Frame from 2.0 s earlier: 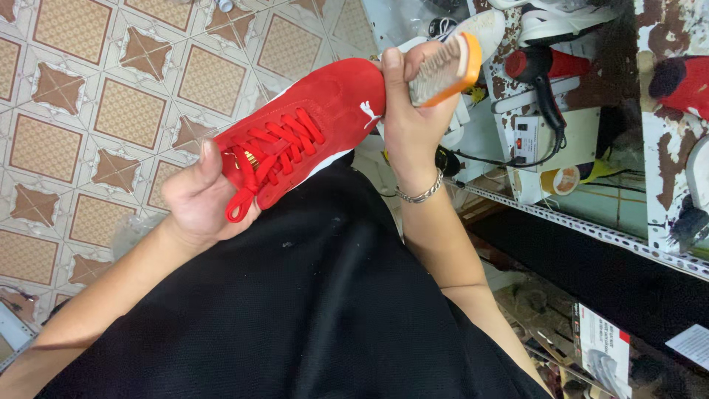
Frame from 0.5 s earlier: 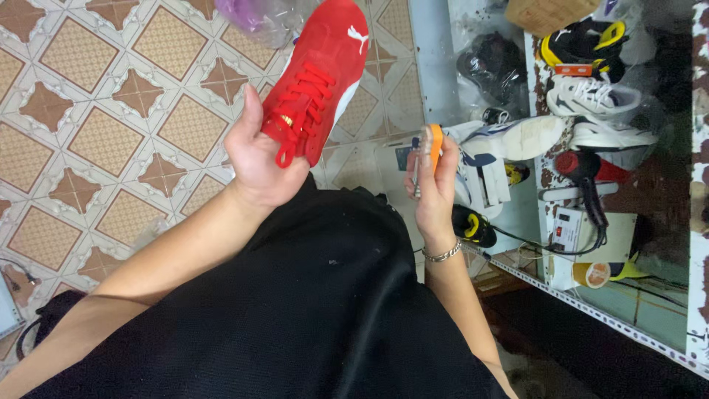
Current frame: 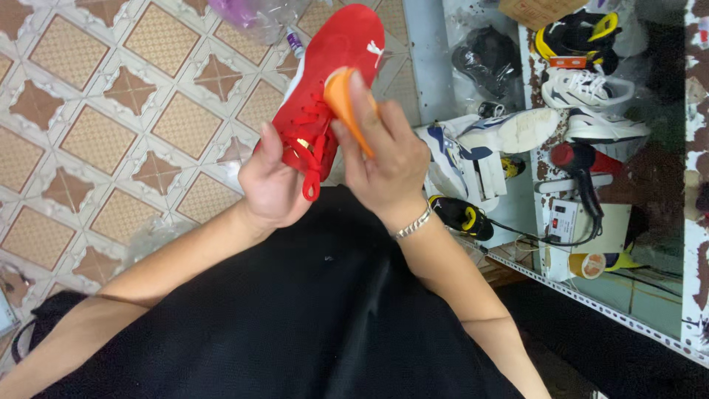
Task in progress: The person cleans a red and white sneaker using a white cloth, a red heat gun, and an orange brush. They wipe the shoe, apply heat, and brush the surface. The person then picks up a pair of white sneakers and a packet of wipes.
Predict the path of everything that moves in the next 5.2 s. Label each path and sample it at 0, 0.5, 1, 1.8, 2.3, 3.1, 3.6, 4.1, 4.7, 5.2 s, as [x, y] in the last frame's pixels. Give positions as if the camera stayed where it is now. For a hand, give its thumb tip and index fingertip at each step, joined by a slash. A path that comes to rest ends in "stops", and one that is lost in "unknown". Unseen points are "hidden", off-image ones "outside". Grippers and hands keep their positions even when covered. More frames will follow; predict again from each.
red and white sneaker: [327, 89] [306, 110] [306, 101] [528, 185] outside outside outside stops
orange brush: [349, 109] [362, 136] [406, 158] [510, 237] outside outside outside stops
left hand: [262, 124]/[321, 98] [321, 166]/[334, 157] [327, 168]/[325, 131] [524, 212]/[517, 193] outside/[674, 197] outside [317, 143]/[316, 127] [312, 115]/[312, 104] [271, 44]/[255, 41] outside
right hand: [339, 123]/[354, 77] [351, 147]/[363, 101] [389, 173]/[414, 135] [475, 216]/[499, 211] [681, 307]/outside outside [656, 264]/[663, 282] outside outside outside

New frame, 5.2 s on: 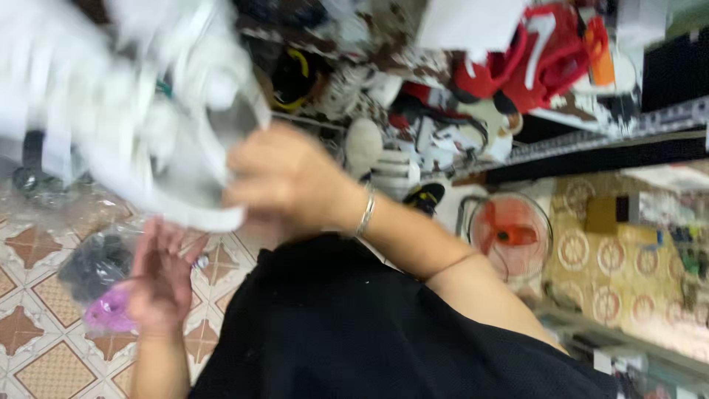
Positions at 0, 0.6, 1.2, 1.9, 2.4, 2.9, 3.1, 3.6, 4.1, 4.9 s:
pair of white sneakers with dark stripes: [144, 105] [272, 192] [285, 190] [293, 179] [326, 130] [332, 167] [345, 167] [340, 183] [321, 165] [317, 145]
white spray bottle: hidden hidden outside outside [512, 351] [451, 377] [431, 392] [454, 373] [398, 375] [488, 67]
left hand: [137, 286]/[155, 229] [231, 186]/[284, 151] [283, 160]/[328, 132] [279, 181]/[327, 142] [277, 200]/[329, 155] [289, 223]/[333, 167] [298, 227]/[345, 176] [296, 246]/[338, 181] [280, 226]/[319, 163] [278, 207]/[319, 152]
right hand: [232, 213]/[234, 192] [315, 316]/[309, 302] [521, 190]/[552, 166] unknown

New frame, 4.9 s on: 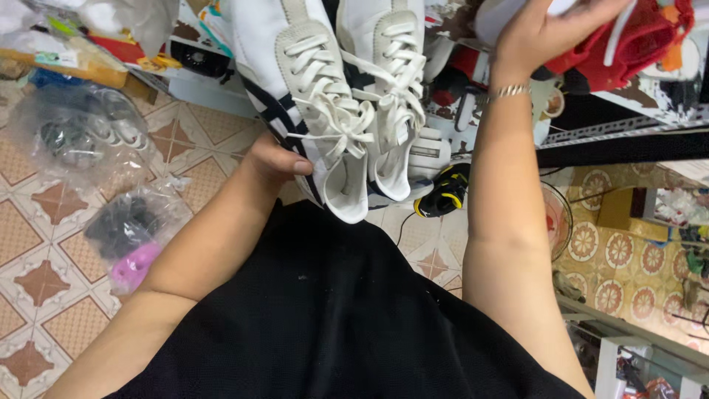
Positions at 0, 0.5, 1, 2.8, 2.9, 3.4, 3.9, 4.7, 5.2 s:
pair of white sneakers with dark stripes: [335, 100] [262, 81] outside hidden hidden hidden hidden hidden hidden
white spray bottle: [512, 16] outside outside stops
white and teal wipes packet with yellow lid: outside outside outside [462, 113] [483, 97] [451, 146] [407, 156] [383, 165] [395, 182]
left hand: [301, 169]/[339, 114] [252, 183]/[293, 125] [131, 88]/[152, 21] outside [335, 93]/[350, 41] [381, 162]/[397, 121] [360, 159]/[374, 145] [358, 170]/[364, 146] [384, 191]/[373, 157]
right hand: outside outside outside [434, 181]/[439, 162] [412, 177]/[417, 162] [374, 190]/[414, 158] [393, 213]/[401, 215] [378, 179]/[380, 178] [394, 191]/[393, 192]

